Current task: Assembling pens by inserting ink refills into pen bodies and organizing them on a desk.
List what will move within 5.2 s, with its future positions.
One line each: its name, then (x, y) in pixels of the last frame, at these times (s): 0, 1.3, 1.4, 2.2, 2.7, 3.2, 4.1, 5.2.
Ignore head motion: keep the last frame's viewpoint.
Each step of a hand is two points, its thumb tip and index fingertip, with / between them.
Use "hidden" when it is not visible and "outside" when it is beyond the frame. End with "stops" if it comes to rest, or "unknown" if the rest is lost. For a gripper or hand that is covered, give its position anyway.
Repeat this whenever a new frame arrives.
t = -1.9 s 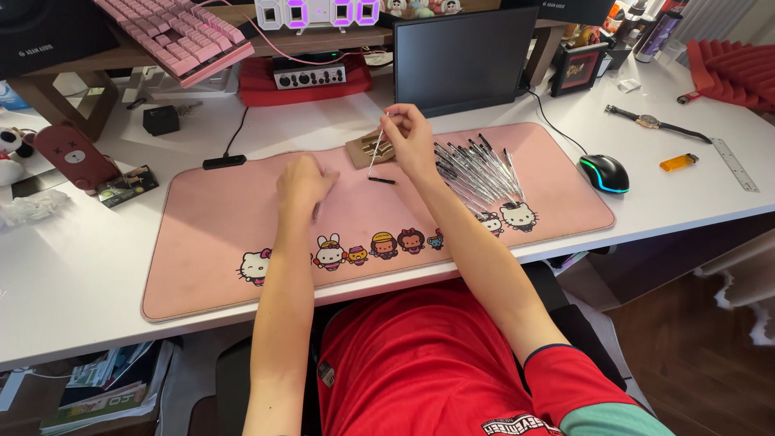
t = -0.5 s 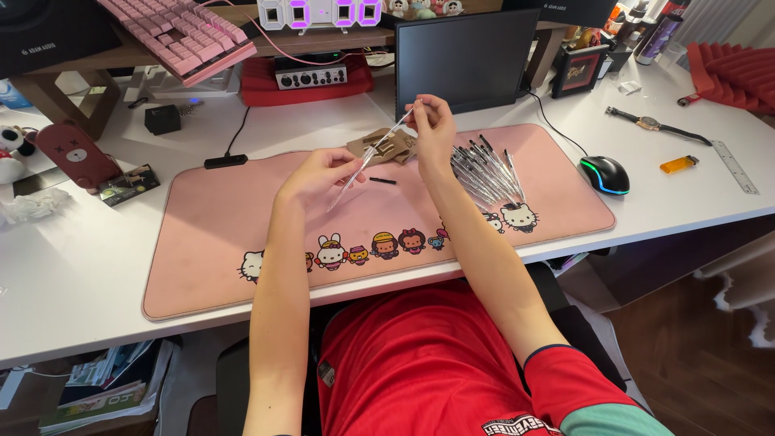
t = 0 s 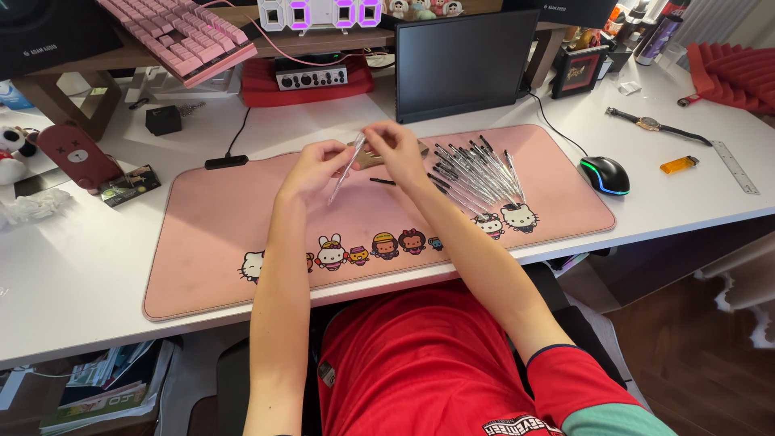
clear pen barrel: (344, 173) (329, 205) stops
black pen cap: (383, 182) (353, 162) (358, 150) (333, 134) (355, 139) (364, 143) (359, 143) (337, 131)
brown paper packet: (378, 154) (378, 154) (378, 154) (386, 148) (367, 127) (370, 139) stops
left hand: (356, 153)/(358, 156) (355, 149)/(354, 157) (362, 159)/(360, 157) (330, 143)/(328, 149) (356, 138)/(359, 140) (365, 147)/(364, 150) (364, 147)/(360, 144) (345, 130)/(345, 128)
right hand: (365, 132)/(362, 129) (357, 152)/(353, 149) (360, 145)/(358, 142) (356, 167)/(361, 160) (377, 119)/(372, 124) (367, 128)/(366, 139) (366, 131)/(365, 143) (372, 127)/(372, 135)

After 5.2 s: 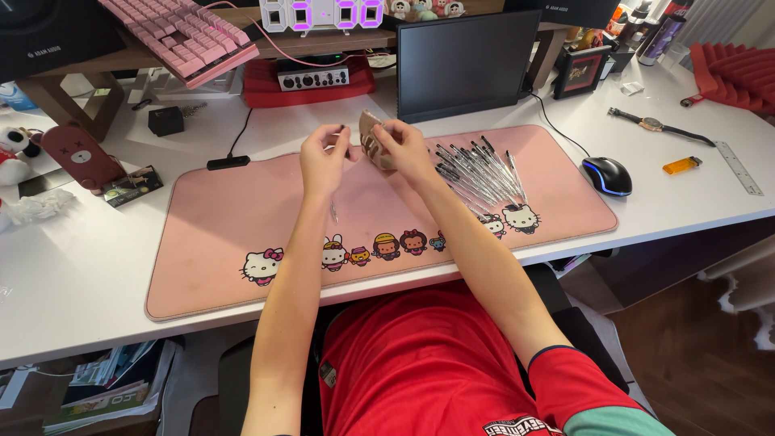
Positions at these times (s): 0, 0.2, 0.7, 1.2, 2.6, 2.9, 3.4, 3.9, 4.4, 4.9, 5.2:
clear pen barrel: (333, 206) (333, 206) (333, 206) (333, 206) (333, 206) (333, 206) (333, 206) (325, 163) (355, 158) (365, 158) (362, 163)
black pen cap: (339, 131) (339, 136) (366, 145) (366, 140) (363, 139) (372, 134) (376, 131) (383, 125) (389, 122) (396, 120) (395, 118)
brown paper packet: (377, 143) (374, 140) (375, 143) (373, 141) (366, 160) (375, 161) stops
left hand: (346, 130)/(346, 128) (361, 136)/(353, 135) (373, 151)/(364, 144) (367, 143)/(372, 152) (361, 146)/(360, 150) (341, 134)/(333, 148) (333, 180)/(323, 179) (327, 162)/(314, 162) (364, 149)/(365, 148) (373, 145)/(375, 145) (372, 147)/(374, 146)
right hand: (374, 127)/(373, 135) (370, 127)/(368, 136) (374, 124)/(374, 140) (374, 123)/(375, 137) (366, 136)/(365, 128) (381, 126)/(380, 119) (387, 122)/(386, 117) (394, 117)/(395, 109) (399, 107)/(397, 104) (406, 102)/(403, 97) (406, 102)/(403, 97)

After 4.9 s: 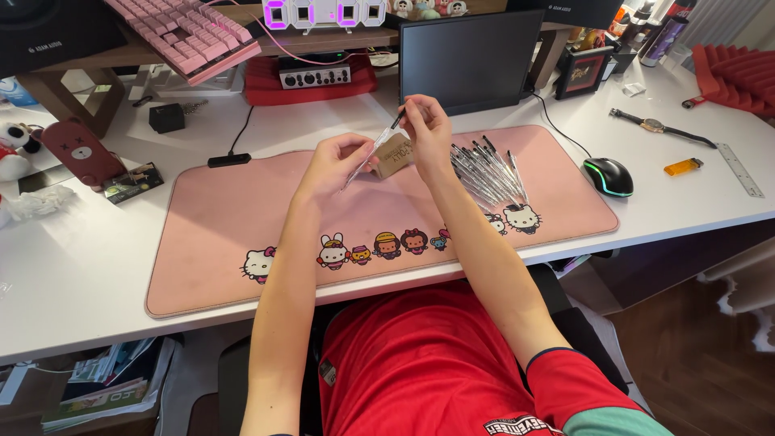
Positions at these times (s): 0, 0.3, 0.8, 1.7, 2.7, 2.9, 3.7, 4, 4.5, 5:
black pen cap: (398, 119) (397, 116) (397, 116) (383, 122) (382, 118) (384, 114) (383, 119) stops
right hand: (409, 101)/(406, 96) (409, 101)/(406, 96) (410, 101)/(407, 97) (387, 115)/(385, 107) (374, 124)/(381, 102) (379, 122)/(386, 98) (374, 128)/(385, 110) (374, 127)/(380, 112) (372, 131)/(379, 104) (369, 132)/(380, 103)

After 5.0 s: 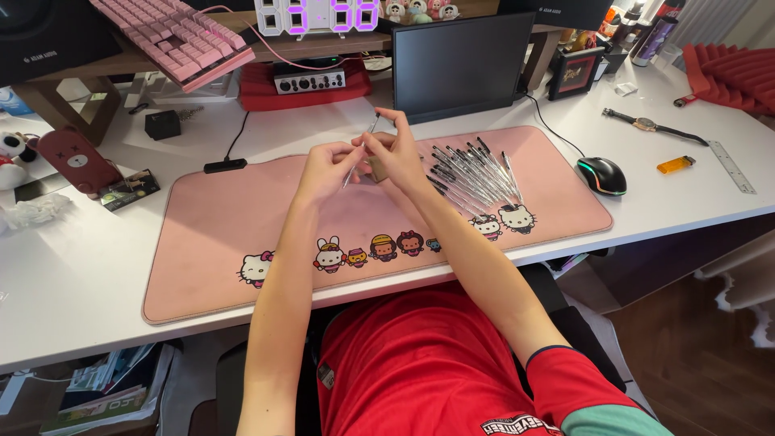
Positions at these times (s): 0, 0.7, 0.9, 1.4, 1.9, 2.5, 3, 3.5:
clear pen barrel: (360, 153) (373, 139) (369, 136) (336, 126) (370, 140) (337, 129) (479, 174) hidden
black pen cap: (374, 124) (393, 118) (393, 118) (356, 138) (392, 126) (318, 113) hidden hidden
left hand: (365, 150)/(367, 153) (324, 119)/(363, 146) (307, 116)/(361, 138) (352, 130)/(353, 128) (346, 130)/(360, 132) (328, 120)/(329, 112) (348, 125)/(349, 124) (345, 129)/(347, 132)
right hand: (364, 135)/(375, 107) (382, 120)/(393, 102) (383, 117)/(392, 106) (357, 138)/(367, 137) (377, 123)/(373, 128) (355, 151)/(357, 144) (480, 167)/(488, 164) (520, 117)/(521, 102)

